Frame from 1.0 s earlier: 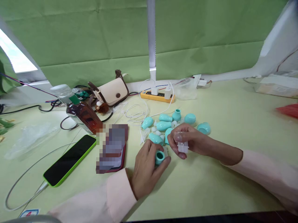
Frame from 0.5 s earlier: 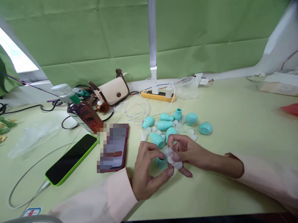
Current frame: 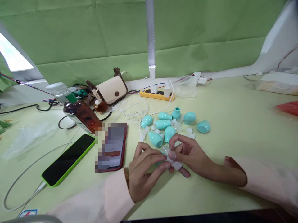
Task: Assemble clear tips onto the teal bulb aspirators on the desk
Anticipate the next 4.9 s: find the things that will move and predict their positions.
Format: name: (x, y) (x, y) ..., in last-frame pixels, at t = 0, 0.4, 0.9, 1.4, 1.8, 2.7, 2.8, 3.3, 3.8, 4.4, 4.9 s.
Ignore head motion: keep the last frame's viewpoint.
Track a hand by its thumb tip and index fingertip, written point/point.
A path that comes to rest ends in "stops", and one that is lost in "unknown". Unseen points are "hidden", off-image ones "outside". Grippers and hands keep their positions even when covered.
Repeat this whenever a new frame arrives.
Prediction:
clear plastic connector: (175, 162) (174, 158) (175, 159) (176, 163) (177, 161) (175, 164) (176, 165) (177, 159) (180, 143) (176, 144) hidden
clear plastic tube: (165, 151) (167, 149) (166, 150) (166, 151) (165, 151) (166, 150) (166, 150) (167, 150) (169, 154) (164, 150) (164, 141)
left hand: (167, 163)/(168, 161) (162, 160)/(168, 158) (165, 160)/(170, 161) (165, 161)/(170, 166) (165, 163)/(170, 168) (173, 168)/(166, 164) (171, 165)/(167, 164) (163, 158)/(169, 159) (156, 142)/(157, 142) (159, 146)/(162, 145) (162, 157)/(164, 146)
right hand: (168, 155)/(172, 151) (169, 148)/(175, 150) (167, 155)/(175, 152) (167, 158)/(174, 156) (168, 153)/(174, 151) (166, 158)/(174, 156) (166, 160)/(175, 158) (169, 153)/(176, 150) (174, 135)/(170, 131) (175, 162)/(175, 164) (174, 145)/(168, 144)

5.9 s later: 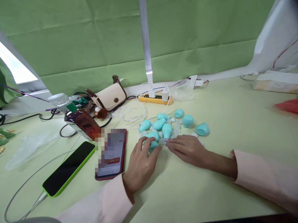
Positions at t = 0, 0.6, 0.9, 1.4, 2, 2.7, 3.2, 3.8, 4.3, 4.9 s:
teal bulb aspirator: (153, 146) (157, 157) (160, 158) (152, 149) (150, 147) stops
clear plastic connector: hidden (178, 143) (174, 152) (172, 158) (173, 162) (173, 166) (169, 165) (167, 159) (167, 163) (167, 163)
left hand: (155, 151)/(161, 148) (163, 163)/(168, 160) (166, 167)/(170, 165) (157, 156)/(165, 151) (170, 172)/(178, 167) (168, 168)/(171, 164) (166, 168)/(169, 166) (163, 165)/(170, 161) stops
right hand: (172, 148)/(167, 147) (173, 146)/(169, 137) (172, 154)/(166, 147) (171, 163)/(167, 152) (175, 167)/(164, 153) (195, 119)/(190, 119) (185, 139)/(182, 138) (189, 127)/(187, 130) (191, 130)/(191, 130) (185, 135)/(183, 143)

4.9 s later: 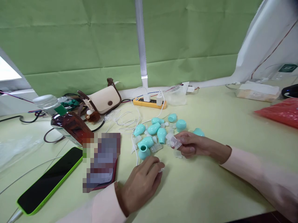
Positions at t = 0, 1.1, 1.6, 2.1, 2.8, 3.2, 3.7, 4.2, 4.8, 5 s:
clear plastic connector: (161, 169) (173, 188) (175, 192) (167, 179) (161, 170) stops
left hand: (159, 172)/(165, 168) (171, 198)/(174, 196) (173, 204)/(177, 200) (166, 189)/(168, 180) (163, 176)/(162, 165) (163, 176)/(162, 165) (162, 176)/(163, 166) (162, 176)/(162, 168) (162, 177)/(162, 168) (162, 178)/(159, 166)
right hand: (179, 140)/(177, 148) (172, 138)/(176, 137) (148, 171)/(144, 165) (157, 172)/(154, 169) (168, 171)/(164, 166) (167, 170)/(162, 166) (167, 178)/(162, 164) (167, 178)/(163, 166) (167, 177)/(160, 166) (167, 176)/(162, 158)

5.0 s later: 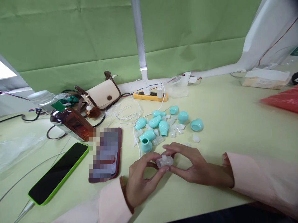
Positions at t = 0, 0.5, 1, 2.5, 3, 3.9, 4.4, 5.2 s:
teal bulb aspirator: (146, 146) (146, 146) (146, 146) (153, 152) (154, 153) (155, 170) (156, 171) (158, 168)
clear plastic connector: (165, 162) (165, 162) (167, 159) (173, 150) (169, 149) (171, 166) (168, 168) (170, 164)
left hand: (164, 169)/(161, 158) (165, 170)/(165, 162) (163, 169)/(163, 164) (155, 157)/(157, 150) (155, 158)/(160, 148) (173, 179)/(165, 166) (174, 179)/(165, 169) (166, 169)/(163, 167)
right hand: (169, 167)/(163, 150) (170, 166)/(164, 157) (170, 167)/(165, 155) (171, 155)/(166, 146) (170, 154)/(168, 146) (173, 172)/(169, 162) (179, 170)/(167, 169) (169, 173)/(165, 164)

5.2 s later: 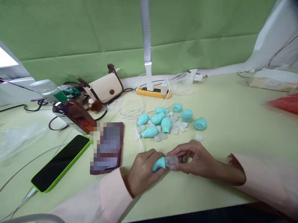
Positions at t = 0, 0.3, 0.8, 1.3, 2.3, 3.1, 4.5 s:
teal bulb aspirator: (159, 164) (159, 164) (159, 167) (156, 171) (155, 166) (154, 166) (155, 170)
clear plastic connector: (172, 161) (172, 161) (173, 163) (172, 167) (170, 161) stops
translucent white nozzle tip: hidden hidden hidden hidden (180, 135) (176, 156) (177, 158)
left hand: (168, 165)/(165, 163) (168, 165)/(166, 161) (174, 171)/(172, 160) (169, 174)/(170, 166) (164, 166)/(168, 159) (167, 166)/(168, 158) (166, 168)/(167, 159)
right hand: (170, 169)/(167, 160) (170, 168)/(169, 159) (179, 154)/(173, 139) (186, 129)/(182, 128) (184, 139)/(178, 134) (181, 166)/(180, 161) (181, 162)/(177, 154)

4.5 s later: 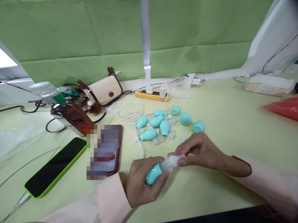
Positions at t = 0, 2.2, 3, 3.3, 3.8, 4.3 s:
teal bulb aspirator: (154, 173) (212, 116) (206, 112) stops
clear plastic connector: (167, 165) (223, 103) (215, 104) (212, 105) stops
translucent white nozzle tip: (175, 161) (228, 95) (218, 99) (214, 100) stops
left hand: (165, 172)/(165, 162) (161, 165)/(166, 154) (159, 165)/(166, 159) (160, 168)/(166, 147) (159, 168)/(166, 155) (160, 168)/(167, 157)
right hand: (180, 165)/(176, 158) (235, 86)/(225, 90) (210, 97)/(218, 85) (189, 126)/(186, 125) (188, 130)/(180, 134) unknown

